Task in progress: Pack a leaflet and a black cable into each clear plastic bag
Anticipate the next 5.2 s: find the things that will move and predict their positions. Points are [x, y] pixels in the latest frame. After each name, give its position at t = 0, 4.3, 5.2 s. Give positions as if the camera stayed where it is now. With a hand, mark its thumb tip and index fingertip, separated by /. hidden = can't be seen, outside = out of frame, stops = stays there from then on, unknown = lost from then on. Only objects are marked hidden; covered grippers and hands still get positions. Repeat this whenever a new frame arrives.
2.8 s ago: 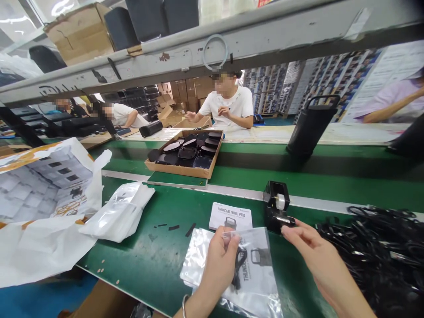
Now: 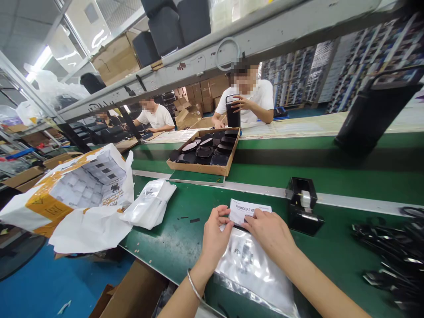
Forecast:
clear plastic bag: [252, 269] [249, 256] [255, 259]
Thunder Trail Pro leaflet: [249, 213] hidden [248, 250]
left hand: [230, 222]/[227, 209] [280, 288]/[277, 278] [272, 273]/[277, 284]

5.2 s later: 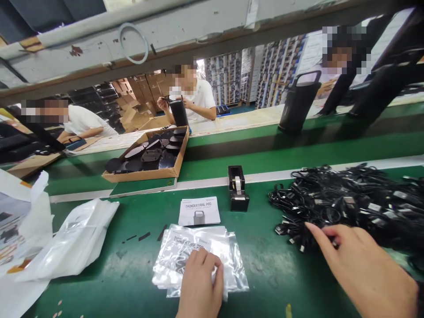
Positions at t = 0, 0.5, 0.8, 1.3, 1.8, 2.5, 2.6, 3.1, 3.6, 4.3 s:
clear plastic bag: [205, 254] [201, 258] [202, 258] [189, 262] [192, 280] [204, 257] [210, 255] [211, 240] [210, 241] [166, 273]
Thunder Trail Pro leaflet: [197, 249] [197, 249] [197, 249] [192, 261] [204, 278] [209, 257] [214, 255] [215, 237] [214, 238] [174, 266]
coiled black cable: hidden [250, 262] [229, 263] [175, 266] [181, 295] [201, 260] [204, 258] [206, 247] [207, 246] [159, 284]
left hand: [216, 264]/[221, 272] [215, 262]/[219, 270] [216, 260]/[219, 268] [173, 231]/[177, 241] [172, 242]/[183, 240] [181, 231]/[189, 222] [183, 229]/[191, 214] [198, 222]/[200, 228] [197, 222]/[200, 227] [149, 250]/[149, 258]

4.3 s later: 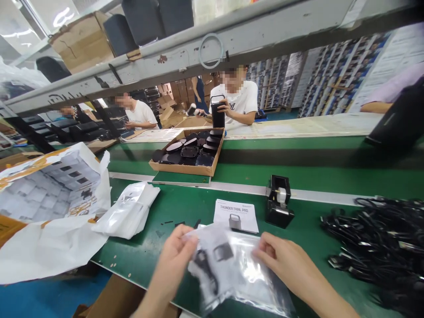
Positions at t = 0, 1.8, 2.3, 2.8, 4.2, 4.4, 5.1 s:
clear plastic bag: [255, 274] [237, 262] [235, 263] [231, 256] [240, 264] [239, 264] [260, 274]
Thunder Trail Pro leaflet: [236, 216] hidden hidden [286, 285] [234, 253] [237, 258] [257, 281]
coiled black cable: hidden hidden hidden hidden [274, 261] [270, 260] [255, 260]
left hand: [199, 236]/[196, 242] [233, 256]/[234, 254] [244, 256]/[251, 268] [251, 269]/[257, 275] [259, 257]/[258, 264] [256, 245]/[255, 252] [245, 264]/[259, 237]

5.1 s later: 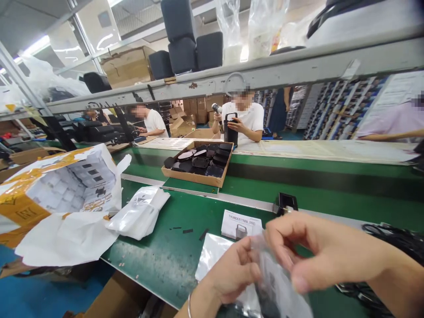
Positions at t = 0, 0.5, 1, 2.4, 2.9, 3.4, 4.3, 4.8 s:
clear plastic bag: [275, 278] [270, 267] [269, 270] [264, 262] hidden hidden hidden hidden
Thunder Trail Pro leaflet: [273, 283] [267, 270] [267, 273] [263, 260] hidden hidden hidden hidden
coiled black cable: [266, 270] [256, 267] [260, 269] [264, 278] hidden hidden hidden hidden
left hand: [263, 265]/[271, 247] [257, 240]/[261, 251] [244, 226]/[242, 216] [261, 243]/[259, 253] unknown
right hand: [285, 283]/[291, 274] [293, 251]/[282, 221] [293, 250]/[283, 256] [266, 246]/[270, 271] [258, 247]/[251, 238] [246, 230]/[247, 233] unknown

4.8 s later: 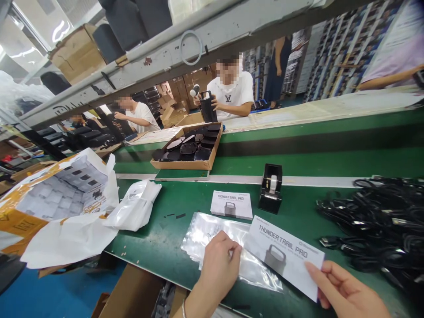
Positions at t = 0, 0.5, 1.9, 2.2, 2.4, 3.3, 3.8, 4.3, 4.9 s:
clear plastic bag: [229, 249] [226, 241] [234, 248] [226, 245] [222, 246] [237, 243] [234, 226] [232, 246] [247, 242]
Thunder Trail Pro leaflet: hidden [271, 270] [217, 238] [217, 238] [217, 238] [246, 249] [234, 230] [230, 245] [253, 246]
coiled black cable: hidden hidden [262, 241] [246, 241] [243, 242] [221, 248] [216, 242] [211, 238] [235, 251]
left hand: [237, 246]/[244, 255] [244, 258]/[250, 265] [239, 241]/[242, 248] [240, 244]/[243, 250] [232, 234]/[235, 241] [222, 220]/[217, 211] [191, 205]/[201, 208] [197, 198]/[203, 201] [229, 222]/[228, 222]

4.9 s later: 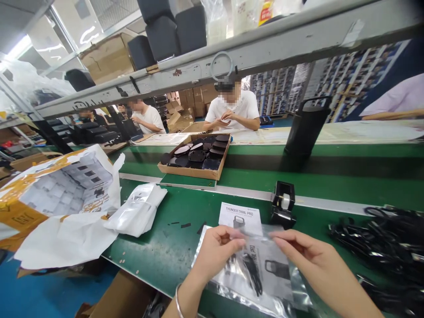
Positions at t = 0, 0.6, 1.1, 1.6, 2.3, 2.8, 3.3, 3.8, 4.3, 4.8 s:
clear plastic bag: [265, 263] [265, 266] [257, 258] [255, 257] hidden hidden hidden hidden hidden hidden
Thunder Trail Pro leaflet: [265, 267] [267, 270] [261, 262] [258, 258] hidden hidden hidden hidden hidden hidden
clear plastic bag: hidden hidden hidden hidden [248, 270] [247, 266] [241, 264] [248, 270] [246, 270] [242, 272]
Thunder Trail Pro leaflet: [240, 218] [240, 218] [240, 218] [240, 218] [240, 218] [240, 218] [240, 218] [240, 218] [237, 218] [293, 262]
left hand: [246, 239]/[244, 238] [255, 237]/[252, 244] [246, 233]/[245, 240] [248, 236]/[248, 245] unknown
right hand: [274, 239]/[267, 241] [293, 228]/[289, 225] [282, 213]/[281, 220] [257, 240]/[266, 263] [289, 259]/[287, 243] [290, 264]/[287, 250] [268, 288]/[284, 298] [275, 249]/[266, 252] [244, 226]/[245, 222] [324, 289]/[303, 268]

